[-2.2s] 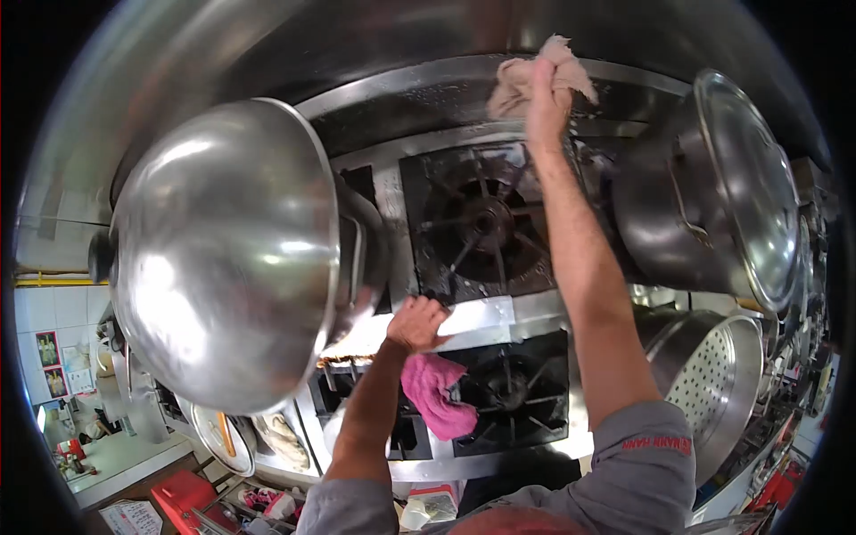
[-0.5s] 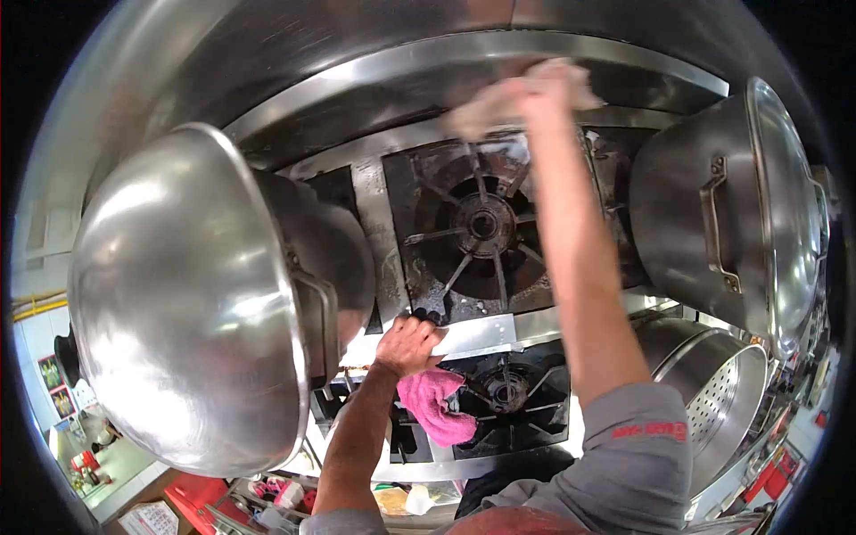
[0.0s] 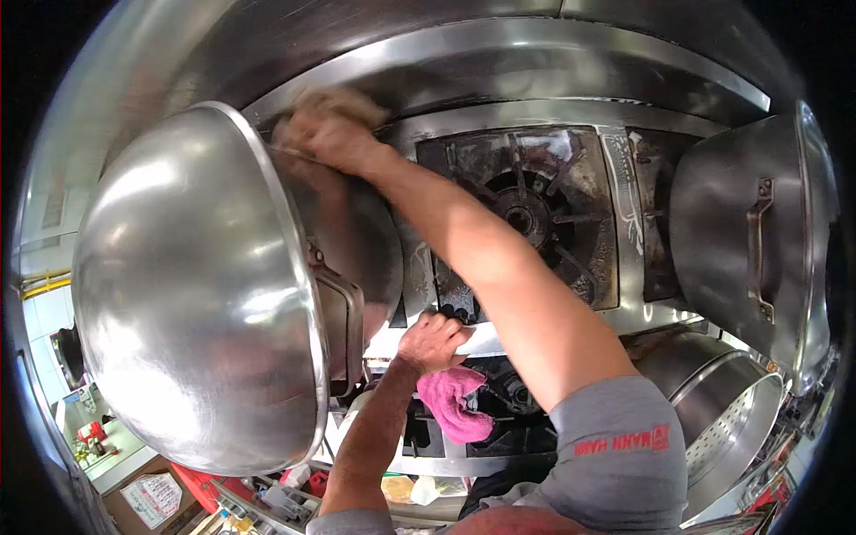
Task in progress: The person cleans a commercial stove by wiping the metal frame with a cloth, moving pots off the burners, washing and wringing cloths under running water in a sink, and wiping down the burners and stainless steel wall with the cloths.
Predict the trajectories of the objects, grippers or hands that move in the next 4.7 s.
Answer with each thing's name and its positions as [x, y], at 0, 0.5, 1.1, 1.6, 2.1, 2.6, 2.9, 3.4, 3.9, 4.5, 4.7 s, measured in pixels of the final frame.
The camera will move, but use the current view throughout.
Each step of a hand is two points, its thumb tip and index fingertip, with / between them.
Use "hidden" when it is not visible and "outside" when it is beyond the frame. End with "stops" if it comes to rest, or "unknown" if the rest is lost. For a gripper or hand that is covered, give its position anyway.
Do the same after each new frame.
beige cleaning cloth: [337, 110] [606, 106] [497, 112] [616, 184] [629, 206] [413, 125] [410, 154] [423, 275] [413, 272] [363, 120] [394, 133]
left hand: [460, 357]/[469, 330] [459, 358]/[470, 332] [457, 358]/[469, 331] [465, 356]/[469, 331] [466, 357]/[467, 332] [462, 357]/[468, 329] [462, 357]/[469, 330] [461, 359]/[448, 354] [403, 339]/[399, 334] [445, 309]/[422, 313] [445, 308]/[423, 314]
right hand: [309, 128]/[306, 116] [605, 105]/[603, 95] [484, 115]/[480, 106] [609, 192]/[616, 187] [641, 200]/[644, 186] [374, 143]/[376, 136] [395, 202]/[393, 194] [429, 336]/[427, 323] [418, 297]/[415, 286] [370, 155]/[368, 142] [416, 132]/[410, 123]

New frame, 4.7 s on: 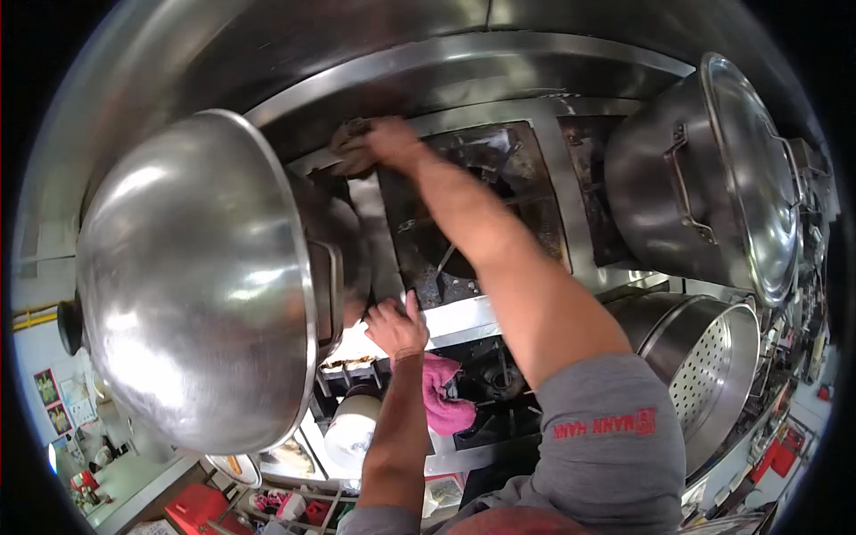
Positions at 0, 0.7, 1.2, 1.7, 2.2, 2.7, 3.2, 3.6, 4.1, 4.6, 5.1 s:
beige cleaning cloth: [353, 146] [477, 97] [567, 58] [499, 90] [520, 110] [559, 216] [540, 311] [525, 328] [575, 285] [565, 350] [456, 425]
left hand: [412, 294]/[392, 304] [412, 295]/[393, 305] [410, 295]/[392, 305] [411, 294]/[392, 305] [413, 294]/[394, 304] [412, 297]/[391, 305] [404, 304]/[382, 301] [473, 439]/[455, 416] [457, 421]/[442, 405] [457, 493]/[445, 481] [157, 409]/[157, 388]
right hand: [371, 143]/[366, 136] [451, 83]/[454, 86] [557, 52]/[569, 57] [536, 75]/[535, 75] [527, 114]/[526, 105] [571, 235]/[543, 223] [551, 328]/[557, 322] [525, 347]/[533, 338] [578, 285]/[588, 280] [560, 343]/[554, 351] [467, 447]/[469, 439]

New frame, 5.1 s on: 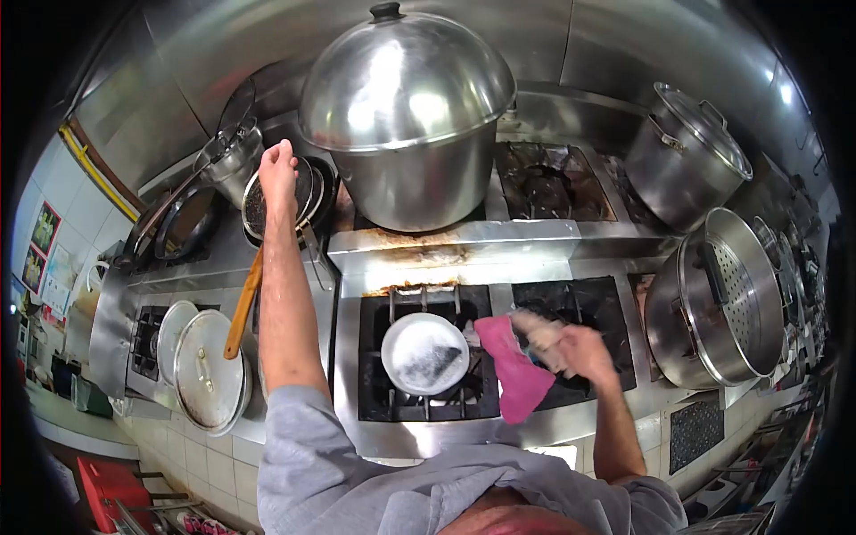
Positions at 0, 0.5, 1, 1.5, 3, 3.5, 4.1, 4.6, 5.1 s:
beige cleaning cloth: [542, 337] [511, 368] [511, 368] [511, 368] [511, 368] [511, 368] [511, 368] [502, 366] [600, 377]
large steel pot with domed lid: [408, 123] [411, 119] [410, 120] [437, 120] [552, 129] [573, 124] [570, 192] stops
left hand: [285, 138]/[287, 144] [297, 105]/[310, 107] [304, 108]/[314, 110] [321, 120]/[329, 121] [457, 93]/[471, 97] [492, 92]/[493, 95] [298, 338]/[300, 344] [469, 426]/[463, 413] [537, 391]/[532, 345]
right hand: [562, 342]/[562, 335] [518, 113]/[515, 113] [522, 105]/[524, 104] [544, 92]/[542, 92] [643, 106]/[637, 102] [662, 121]/[656, 116] [564, 360]/[575, 330] [515, 371]/[517, 348] [607, 376]/[609, 360]

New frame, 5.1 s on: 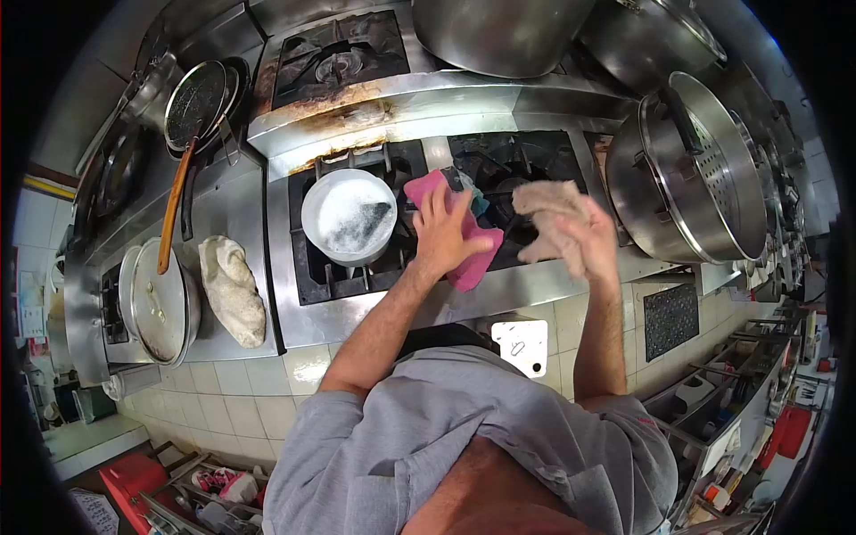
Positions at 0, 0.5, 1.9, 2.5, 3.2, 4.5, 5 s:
beige cleaning cloth: [552, 221] [493, 296] [241, 414] [160, 436] [108, 429] [73, 325] [68, 306]
pink cloth: [457, 233] [461, 248] [213, 426] [205, 490] [149, 472] [67, 309] [74, 312]
left hand: [483, 244]/[469, 190] [465, 208]/[463, 189] [206, 474]/[196, 463] [183, 505]/[184, 506] [126, 473]/[128, 474] [54, 321]/[53, 318] [65, 308]/[66, 297]
right hand: [559, 218]/[560, 200] [478, 286]/[479, 243] [213, 402]/[215, 400] [145, 433]/[148, 431] [101, 428]/[101, 423] [68, 322]/[72, 318] [60, 301]/[64, 300]

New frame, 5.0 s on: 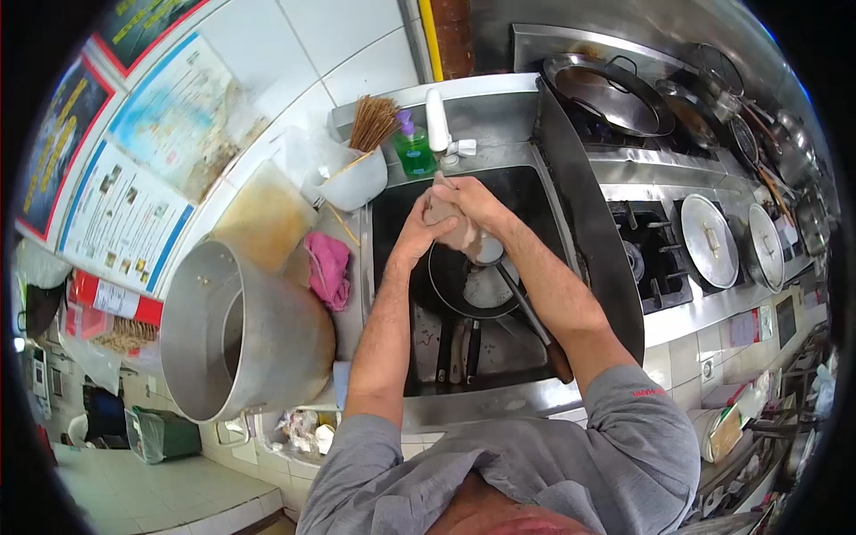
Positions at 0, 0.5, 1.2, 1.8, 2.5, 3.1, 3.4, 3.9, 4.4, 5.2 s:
beige cleaning cloth: [451, 221] [453, 199] [465, 210] [450, 214] [472, 231] [463, 242] [460, 241] [467, 231] [464, 228] [457, 229]
left hand: [452, 218]/[437, 195] [458, 187]/[447, 176] [458, 180]/[455, 179] [434, 198]/[458, 202] [470, 210]/[452, 207] [466, 220]/[466, 219] [460, 219]/[456, 221] [451, 219]/[451, 220] [451, 203]/[446, 198] [450, 198]/[458, 198]
right hand: [435, 187]/[430, 197] [462, 137]/[463, 148] [458, 154]/[467, 139] [440, 205]/[446, 206] [469, 207]/[458, 209] [456, 249]/[450, 249] [451, 241]/[455, 233] [474, 201]/[476, 206] [474, 207]/[460, 207] [455, 193]/[440, 205]

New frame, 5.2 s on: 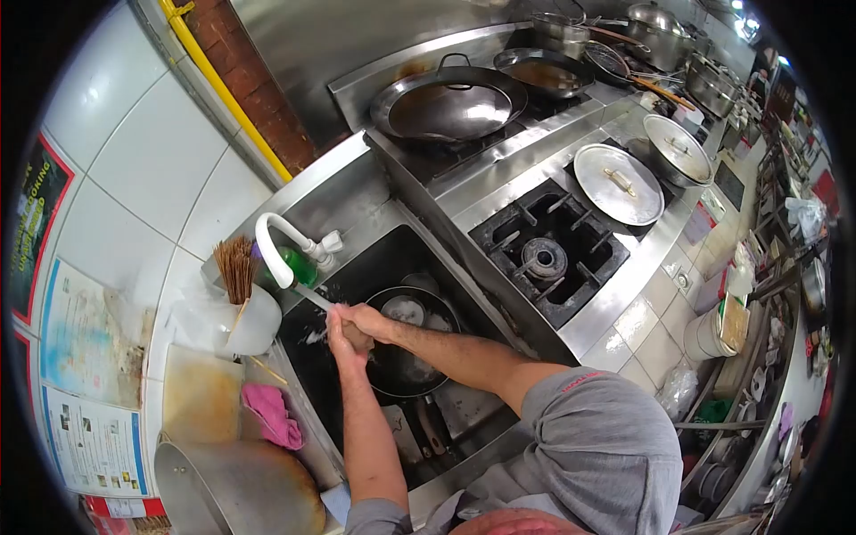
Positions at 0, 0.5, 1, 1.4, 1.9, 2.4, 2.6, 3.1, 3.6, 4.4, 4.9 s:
beige cleaning cloth: [356, 334] [372, 338] [364, 328] [366, 327] [362, 363] [392, 394] [388, 400] [585, 319] hidden hidden hidden
pink cloth: [272, 415] [272, 415] [272, 415] [272, 415] [272, 415] [272, 415] [272, 415] [281, 412] [317, 355] [292, 286] [294, 293]
left hand: [331, 312]/[342, 303] [358, 317]/[360, 315] [350, 309]/[354, 305] [364, 311]/[360, 307] [348, 338]/[337, 321] [374, 364]/[373, 367] [316, 382]/[307, 381] [269, 398]/[257, 393] [279, 364]/[297, 330] [260, 296]/[270, 268] [262, 297]/[270, 270]
right hand: [335, 302]/[331, 317] [365, 352]/[361, 349] [361, 333]/[354, 310] [323, 247]/[325, 228] [349, 359]/[346, 365] [379, 404]/[389, 380] [400, 416]/[391, 370] [578, 324]/[602, 280] [385, 282]/[385, 277] [250, 244]/[254, 243] [250, 250]/[256, 247]

